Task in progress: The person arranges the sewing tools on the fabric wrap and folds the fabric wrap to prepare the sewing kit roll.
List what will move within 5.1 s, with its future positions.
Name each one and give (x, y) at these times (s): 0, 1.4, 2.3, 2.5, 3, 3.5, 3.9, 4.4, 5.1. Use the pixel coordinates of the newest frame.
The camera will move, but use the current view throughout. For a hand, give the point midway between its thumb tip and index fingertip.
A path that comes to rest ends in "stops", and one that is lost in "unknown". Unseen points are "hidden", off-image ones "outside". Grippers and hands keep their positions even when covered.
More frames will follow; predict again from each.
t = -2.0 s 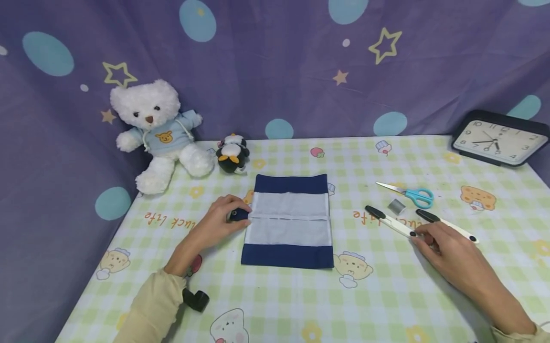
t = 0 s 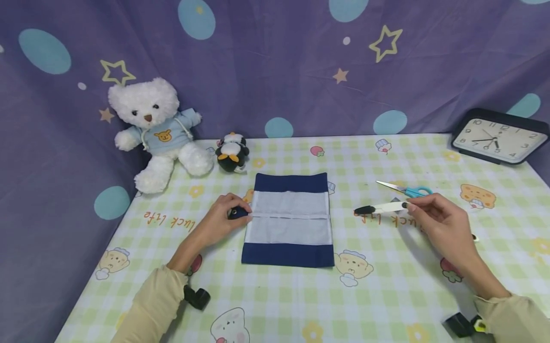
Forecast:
white tool with black cap: (382, 208) (334, 190) (315, 189) (311, 190) (305, 193) (300, 193) (297, 193) (296, 194) (292, 197)
right hand: (403, 204) (350, 180) (326, 174) (321, 173) (312, 173) (305, 173) (302, 174) (298, 173) (294, 175)

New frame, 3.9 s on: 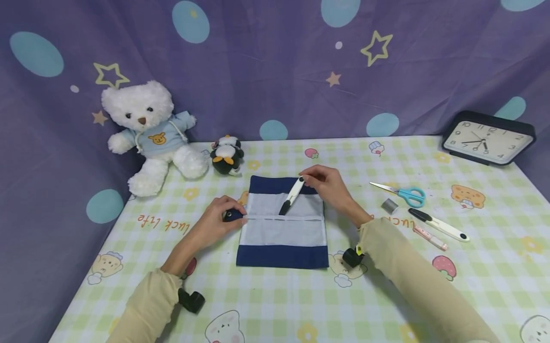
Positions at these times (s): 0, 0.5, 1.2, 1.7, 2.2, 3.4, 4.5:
white tool with black cap: (292, 195) (290, 196) (287, 199) (286, 201) (283, 204) (280, 210) (279, 217)
right hand: (296, 176) (293, 176) (288, 177) (286, 179) (281, 181) (277, 187) (272, 194)

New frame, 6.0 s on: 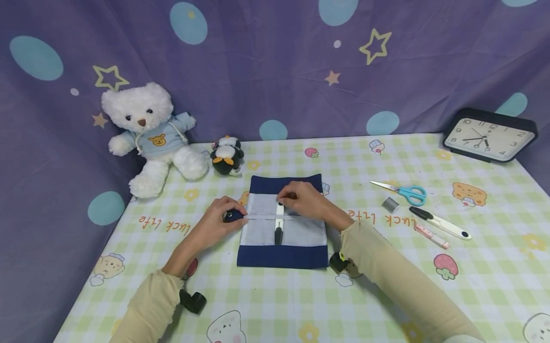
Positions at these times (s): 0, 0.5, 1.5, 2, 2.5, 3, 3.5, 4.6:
left hand: (241, 219) (241, 219) (241, 219) (241, 219) (246, 217) (249, 216) (255, 216) (259, 218)
right hand: (272, 201) (272, 203) (275, 197) (303, 189) (357, 187) (409, 200) (449, 213) (461, 234)

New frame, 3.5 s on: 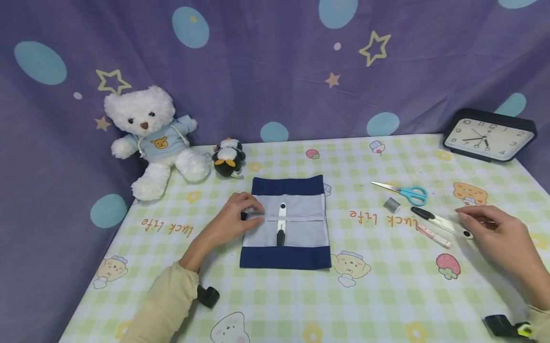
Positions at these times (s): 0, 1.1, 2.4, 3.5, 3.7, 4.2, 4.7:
white tool with black cap: (442, 222) (441, 221) (449, 218) (437, 207) (430, 204) (413, 195) (387, 186)
right hand: (450, 212) (462, 234) (474, 221) (467, 207) (459, 206) (442, 193) (411, 182)

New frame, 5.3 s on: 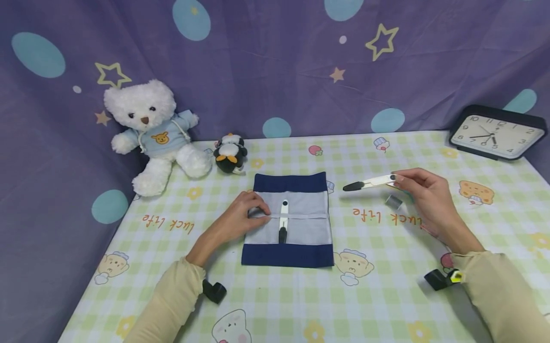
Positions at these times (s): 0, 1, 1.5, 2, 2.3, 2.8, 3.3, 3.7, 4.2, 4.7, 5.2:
white tool with black cap: (370, 182) (334, 184) (319, 187) (306, 190) (299, 191) (293, 191) (288, 190) (284, 192) (282, 192) stops
right hand: (387, 175) (349, 174) (334, 176) (320, 178) (312, 178) (303, 175) (293, 171) (287, 170) (283, 171) (278, 170) (277, 173)

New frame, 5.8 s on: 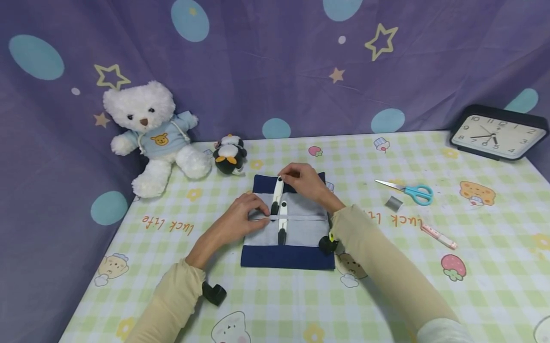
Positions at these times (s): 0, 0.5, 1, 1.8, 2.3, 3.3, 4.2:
white tool with black cap: (277, 197) (277, 198) (276, 200) (275, 203) (275, 204) (275, 207) (274, 210)
right hand: (273, 176) (273, 178) (272, 179) (271, 182) (270, 183) (269, 185) (269, 189)

